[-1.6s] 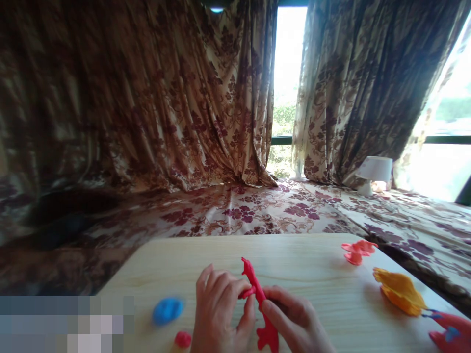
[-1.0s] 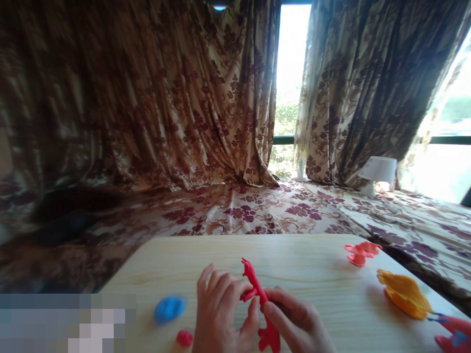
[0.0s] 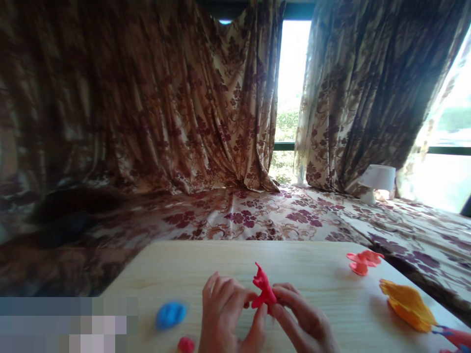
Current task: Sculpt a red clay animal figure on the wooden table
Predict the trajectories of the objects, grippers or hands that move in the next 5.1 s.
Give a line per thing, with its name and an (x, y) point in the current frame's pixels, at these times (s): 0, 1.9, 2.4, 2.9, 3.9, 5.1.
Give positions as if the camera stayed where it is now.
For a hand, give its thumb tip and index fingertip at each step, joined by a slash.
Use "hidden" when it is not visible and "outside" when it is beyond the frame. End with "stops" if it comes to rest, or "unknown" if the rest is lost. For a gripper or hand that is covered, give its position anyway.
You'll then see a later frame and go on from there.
red clay animal figure: (266, 292) (268, 304) (288, 292) (263, 295) (250, 298) (248, 308)
left hand: (255, 300)/(259, 305) (252, 299)/(259, 295) (244, 292)/(251, 283) (248, 303)/(260, 283) (239, 302)/(244, 298) (261, 293)/(257, 315)
right hand: (273, 304)/(265, 293) (275, 308)/(261, 300) (292, 279)/(279, 273) (272, 307)/(261, 295) (289, 293)/(278, 292) (285, 302)/(280, 290)

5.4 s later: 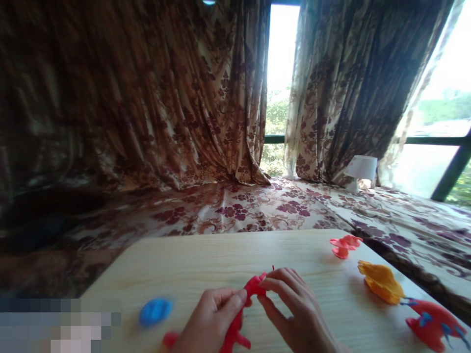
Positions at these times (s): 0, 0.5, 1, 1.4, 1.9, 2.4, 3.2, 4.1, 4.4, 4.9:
red clay animal figure: (240, 310) (240, 321) (240, 321) (230, 293) (231, 290) (232, 293) (246, 301) (235, 310) (244, 282) (245, 282)
left hand: (251, 286)/(250, 312) (254, 290)/(252, 322) (252, 289)/(254, 312) (239, 286)/(244, 296) (238, 287)/(245, 294) (238, 289)/(244, 296) (245, 302)/(251, 304) (216, 269)/(222, 267) (202, 261)/(210, 258) (232, 277)/(241, 281)
right hand: (261, 292)/(256, 290) (258, 295)/(252, 294) (261, 299)/(256, 298) (275, 275)/(265, 272) (271, 281)/(264, 281) (269, 285)/(264, 281) (284, 271)/(276, 268) (257, 297)/(247, 292) (250, 287)/(246, 294) (254, 290)/(246, 293)

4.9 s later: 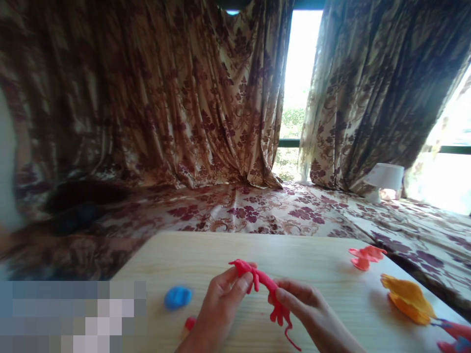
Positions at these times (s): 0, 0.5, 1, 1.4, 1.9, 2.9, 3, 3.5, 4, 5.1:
red clay animal figure: (263, 279) (267, 288) (263, 303) (264, 297) (282, 274) (283, 270) (285, 270) (285, 271) (283, 274) (284, 279)
left hand: (253, 273)/(260, 278) (258, 278)/(261, 292) (258, 280)/(260, 293) (255, 275)/(258, 288) (250, 268)/(259, 293) (259, 286)/(261, 304) (255, 278)/(257, 300) (265, 301)/(267, 298) (265, 300)/(271, 297) (264, 292)/(265, 311)
right hand: (274, 287)/(264, 291) (273, 291)/(260, 287) (267, 304)/(261, 318) (269, 300)/(267, 324) (282, 278)/(275, 286) (280, 285)/(274, 279) (283, 284)/(276, 277) (284, 284)/(276, 276) (282, 286)/(273, 280) (282, 292)/(277, 280)

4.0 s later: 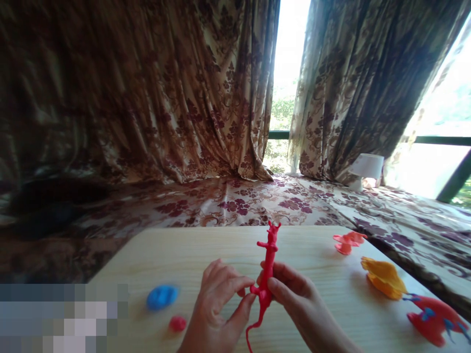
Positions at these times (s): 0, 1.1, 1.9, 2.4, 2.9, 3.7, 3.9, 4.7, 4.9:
red clay animal figure: (268, 267) (268, 271) (269, 266) (234, 280) (239, 289) (244, 288) (229, 267) (224, 261) (232, 270)
left hand: (250, 294)/(256, 290) (249, 286)/(250, 304) (242, 274)/(245, 294) (205, 251)/(210, 249) (212, 257)/(218, 254) (237, 289)/(247, 286) (232, 271)/(236, 268) (228, 260)/(229, 268) (234, 268)/(236, 270)
right hand: (266, 279)/(258, 273) (266, 286)/(261, 273) (273, 273)/(263, 263) (245, 282)/(238, 288) (261, 275)/(251, 272) (275, 268)/(264, 268) (275, 274)/(263, 268) (261, 317)/(250, 312) (269, 278)/(260, 281)

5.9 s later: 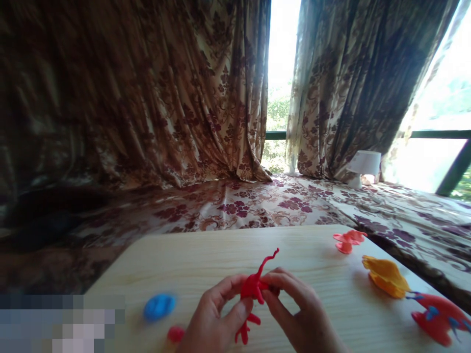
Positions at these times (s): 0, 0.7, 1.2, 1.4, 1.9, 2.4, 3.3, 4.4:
red clay animal figure: (249, 297) (248, 310) (244, 299) (247, 304) (252, 312) (249, 314) (245, 345) (230, 309)
left hand: (256, 294)/(256, 281) (254, 290)/(263, 306) (252, 286)/(253, 281) (256, 292)/(256, 287) (259, 296)/(262, 287) (255, 292)/(257, 293) (258, 315)/outside (241, 275)/(252, 304)
right hand: (263, 290)/(257, 289) (265, 295)/(257, 295) (266, 299)/(263, 288) (264, 296)/(262, 288) (269, 296)/(260, 293) (264, 298)/(259, 295) (276, 335)/(254, 340) (272, 290)/(269, 284)

